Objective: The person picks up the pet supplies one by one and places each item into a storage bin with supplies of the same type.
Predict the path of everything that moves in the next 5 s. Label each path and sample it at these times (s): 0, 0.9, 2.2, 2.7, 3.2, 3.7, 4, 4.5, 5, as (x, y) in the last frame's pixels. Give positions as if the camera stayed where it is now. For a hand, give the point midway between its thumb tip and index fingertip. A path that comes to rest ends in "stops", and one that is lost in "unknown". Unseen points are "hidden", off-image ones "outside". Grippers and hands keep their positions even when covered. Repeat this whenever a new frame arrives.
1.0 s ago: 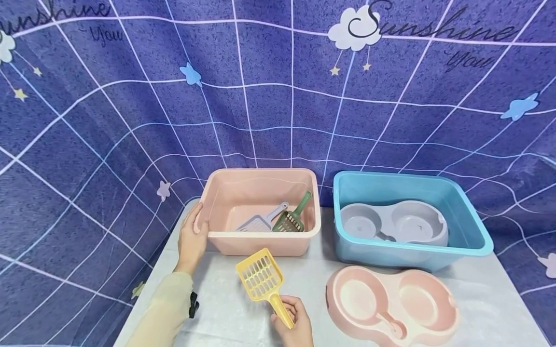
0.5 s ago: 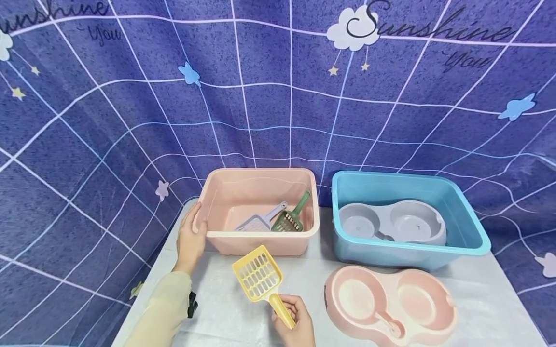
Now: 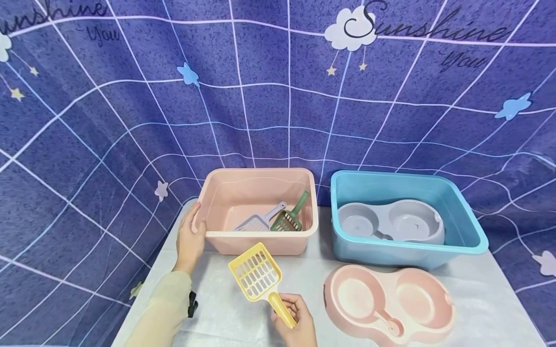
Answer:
yellow litter scoop: (261, 279) (265, 269) (265, 252) (262, 247) (260, 240) (258, 236) (256, 231) (254, 223) (255, 217)
right hand: (269, 305) (273, 296) (272, 279) (269, 273) (268, 267) (266, 260) (265, 256) (263, 248) (263, 241)

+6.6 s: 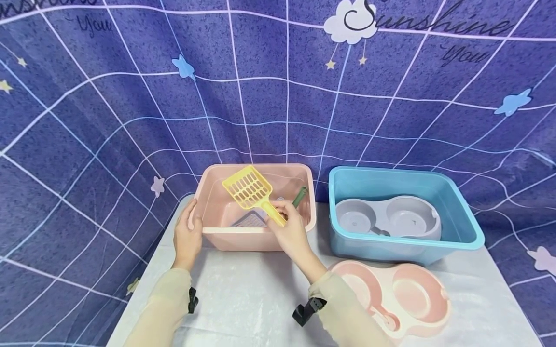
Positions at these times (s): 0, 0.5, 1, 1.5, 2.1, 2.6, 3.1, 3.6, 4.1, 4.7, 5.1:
yellow litter scoop: (253, 192) (253, 188) (256, 185) (257, 184) (258, 186) (255, 189) (258, 204) (258, 222) stops
right hand: (263, 211) (263, 206) (265, 201) (265, 198) (266, 198) (265, 199) (265, 199) (264, 199) (268, 195) (273, 193) (274, 195)

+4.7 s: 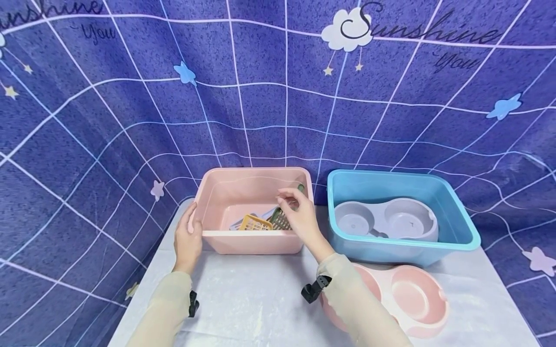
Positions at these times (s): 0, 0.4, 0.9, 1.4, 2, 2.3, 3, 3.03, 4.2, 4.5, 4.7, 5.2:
right hand: (273, 195) (274, 197) (277, 201) (284, 202) (292, 205) (298, 207) (315, 216) (316, 216) (349, 219) (358, 219) (363, 219) (381, 216)

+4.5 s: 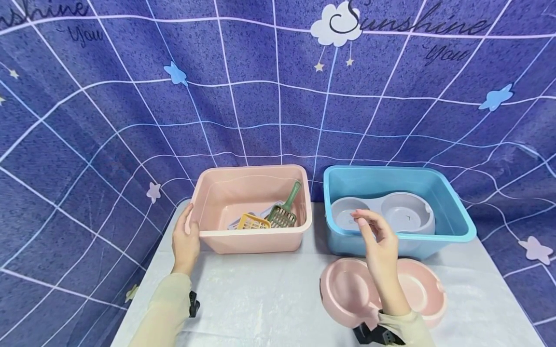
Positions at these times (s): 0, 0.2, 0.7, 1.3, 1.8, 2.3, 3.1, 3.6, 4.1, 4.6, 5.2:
right hand: (353, 215) (358, 215) (376, 212) (395, 212) (410, 215) (430, 218) (458, 219) (471, 221) (473, 220) (469, 216) (459, 212)

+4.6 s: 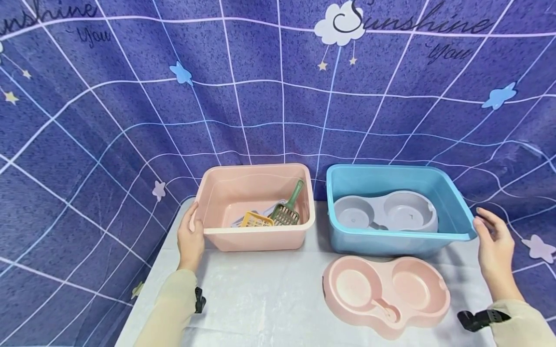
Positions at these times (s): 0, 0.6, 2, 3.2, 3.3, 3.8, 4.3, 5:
left hand: (191, 209) (191, 210) (192, 210) (171, 222) (170, 225) (178, 233) (207, 248) (239, 259)
right hand: (472, 215) (462, 211) stops

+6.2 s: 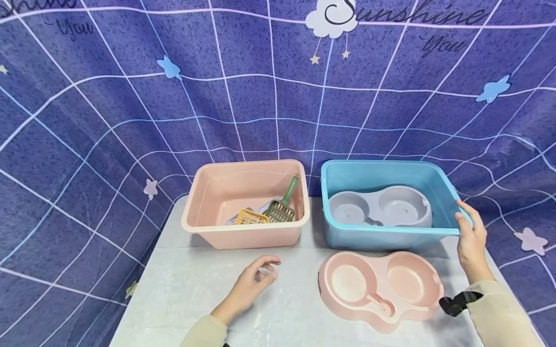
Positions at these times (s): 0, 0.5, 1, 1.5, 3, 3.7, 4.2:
left hand: (273, 266) (291, 267) (305, 269) (315, 275) (322, 269) (324, 263) (324, 262)

